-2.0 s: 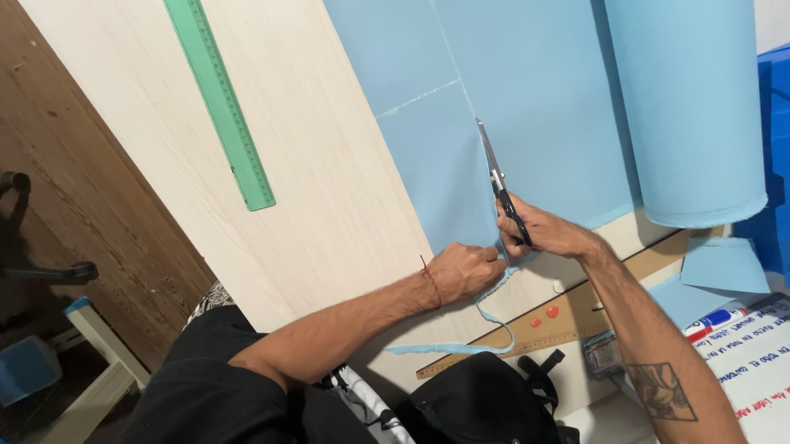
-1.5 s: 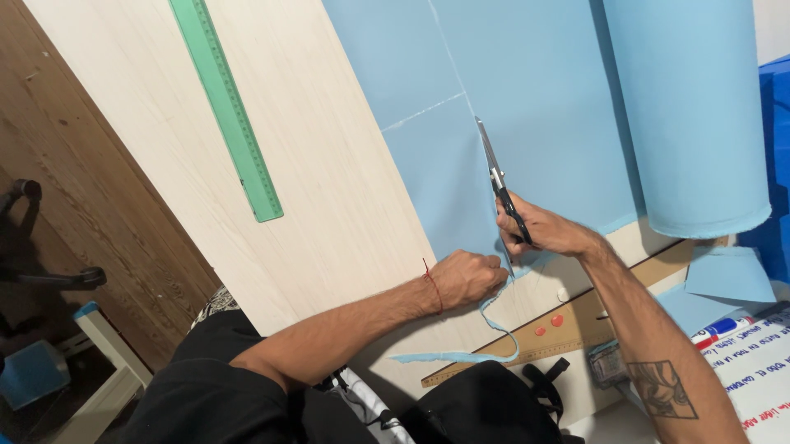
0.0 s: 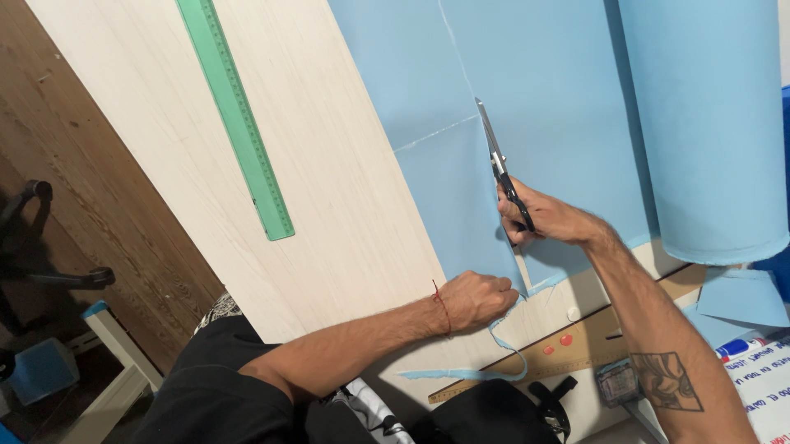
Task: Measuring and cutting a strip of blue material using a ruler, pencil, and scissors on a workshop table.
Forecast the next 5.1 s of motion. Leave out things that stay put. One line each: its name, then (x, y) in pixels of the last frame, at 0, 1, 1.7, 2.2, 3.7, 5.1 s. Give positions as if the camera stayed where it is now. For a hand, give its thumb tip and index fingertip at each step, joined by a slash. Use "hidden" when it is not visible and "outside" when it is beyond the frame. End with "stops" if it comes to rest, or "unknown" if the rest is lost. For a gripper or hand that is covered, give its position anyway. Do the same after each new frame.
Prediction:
black-handled scissors: (501, 168) (493, 140) (487, 123) (484, 109) (475, 80) (471, 101)
left hand: (505, 299)/(501, 302) (504, 298)/(500, 303) (505, 303)/(501, 306) (505, 305)/(500, 306) (507, 317)/(502, 317) (422, 183)/(447, 119)
right hand: (495, 203)/(497, 209) (489, 175)/(491, 181) (484, 157)/(487, 167) (479, 142)/(479, 153) (469, 109)/(489, 125) (459, 140)/(458, 146)

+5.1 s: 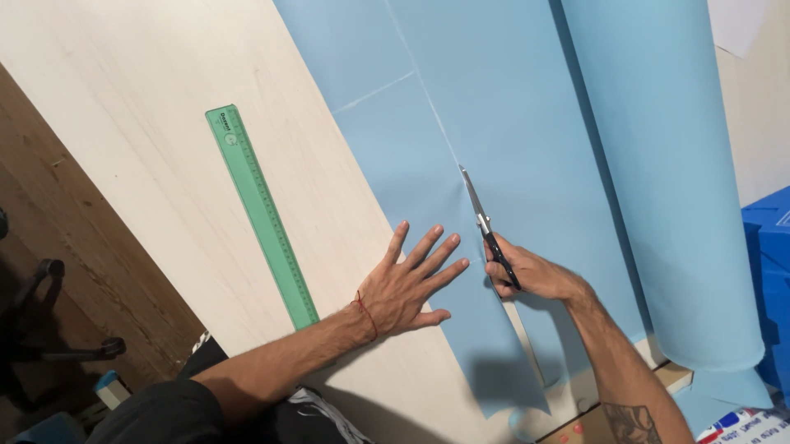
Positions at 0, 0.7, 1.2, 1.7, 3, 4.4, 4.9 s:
black-handled scissors: (486, 229) (481, 214) (477, 203) (475, 195) (460, 155) (440, 108) (433, 92)
left hand: (451, 315)/(470, 261) (449, 311)/(469, 259) (449, 311)/(468, 259) (448, 310)/(468, 258) (444, 313)/(467, 257) (440, 322)/(464, 264) (434, 325)/(462, 266)
right hand: (479, 268)/(476, 265) (473, 252)/(481, 253) (469, 241)/(478, 244) (467, 231)/(475, 234) (452, 191)/(461, 198) (434, 144)/(452, 154) (430, 128)/(448, 140)

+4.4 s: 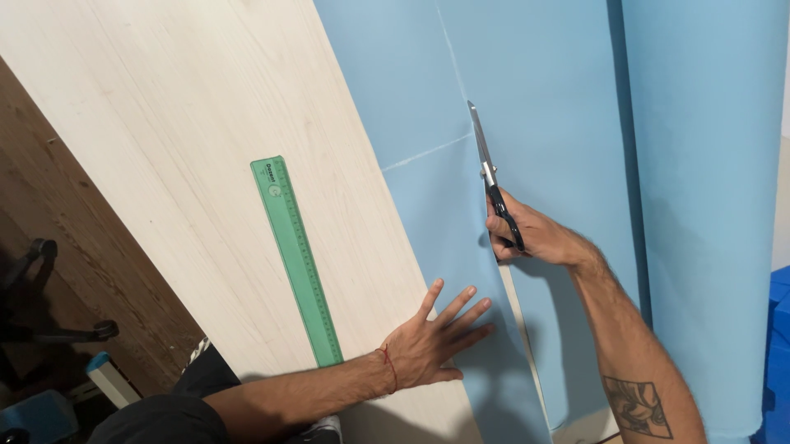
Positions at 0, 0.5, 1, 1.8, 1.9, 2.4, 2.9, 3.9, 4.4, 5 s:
black-handled scissors: (491, 179) (487, 163) (484, 149) (478, 125) (478, 123) (472, 106) (470, 98) (466, 105) (466, 120) (463, 127)
left hand: (463, 379)/(493, 327) (457, 380)/(490, 328) (451, 380)/(487, 328) (449, 381)/(486, 330) (449, 381)/(487, 331) (449, 382)/(487, 331) (449, 381)/(487, 334) (433, 390)/(476, 352) (408, 212)/(438, 145) (412, 223)/(444, 154)
right hand: (484, 219)/(496, 222) (482, 205)/(494, 209) (477, 192)/(491, 197) (474, 169)/(488, 176) (473, 166)/(486, 173) (466, 150)/(482, 159) (464, 137)/(478, 149) (463, 137)/(457, 155) (456, 157)/(454, 165) (452, 168)/(458, 176)

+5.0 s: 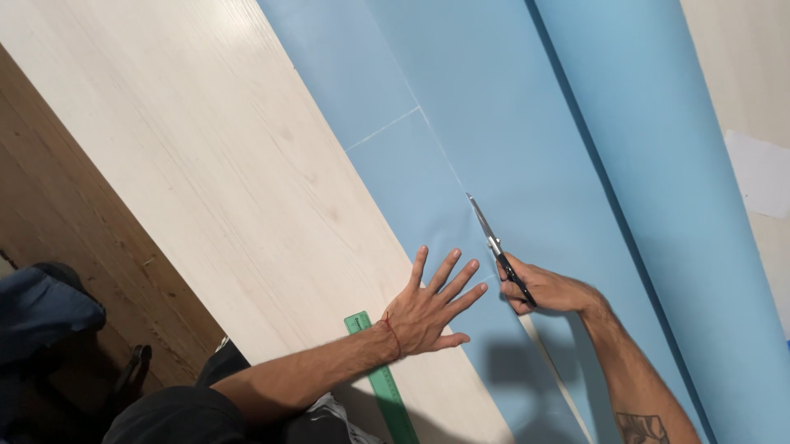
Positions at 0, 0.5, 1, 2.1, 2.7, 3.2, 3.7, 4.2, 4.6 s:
black-handled scissors: (497, 250) (494, 242) (491, 233) (476, 204) (468, 189) (460, 173) (451, 159) (446, 148) (442, 140)
right hand: (495, 287)/(500, 288) (489, 278)/(492, 280) (487, 270)/(492, 272) (474, 239)/(476, 242) (466, 223)/(481, 228) (457, 206)/(473, 212) (448, 192)/(467, 199) (442, 181)/(461, 188) (437, 173)/(455, 181)

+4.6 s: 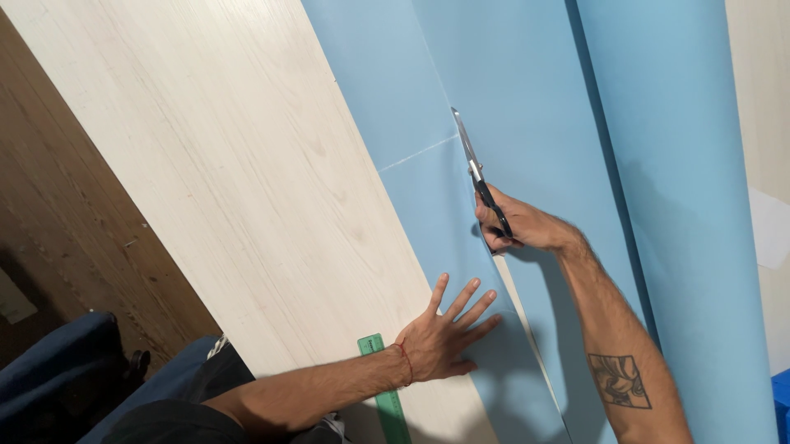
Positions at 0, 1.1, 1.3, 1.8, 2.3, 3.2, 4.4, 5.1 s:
black-handled scissors: (478, 175) (470, 186) (468, 188) (470, 188) (472, 186) (471, 189) (460, 148) (453, 122)
left hand: (475, 368)/(501, 319) (432, 400)/(466, 354) (430, 396)/(463, 354) (429, 289)/(445, 270) (420, 278)/(452, 226) stops
right hand: (473, 211)/(485, 216) (467, 213)/(459, 222) (465, 218)/(451, 221) (462, 211)/(453, 215) (464, 212)/(456, 219) (464, 226)/(469, 227) (455, 185)/(457, 188) (447, 157)/(457, 167)

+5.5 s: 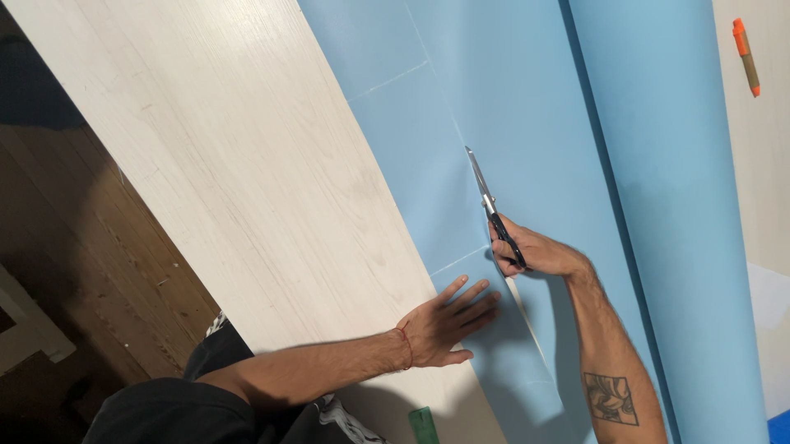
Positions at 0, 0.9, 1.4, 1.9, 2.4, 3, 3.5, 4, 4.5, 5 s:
black-handled scissors: (491, 208) (483, 186) (478, 172) (474, 161) (469, 147) (460, 126) (456, 109) (451, 97) (450, 98) (446, 103)
left hand: (472, 355)/(495, 312) (467, 363)/(496, 315) (462, 368)/(493, 318) (459, 370)/(493, 319) (457, 370)/(492, 320) (455, 371)/(492, 321) (456, 372)/(493, 322) (456, 377)/(496, 326) (460, 371)/(493, 328) (466, 364)/(486, 348)
right hand: (490, 244)/(501, 248) (481, 222)/(490, 225) (475, 209)/(484, 213) (471, 199)/(477, 201) (466, 183)/(471, 188) (458, 160)/(472, 170) (451, 144)/(466, 154) (448, 131)/(461, 143) (445, 125)/(425, 124) (442, 125)/(461, 145)

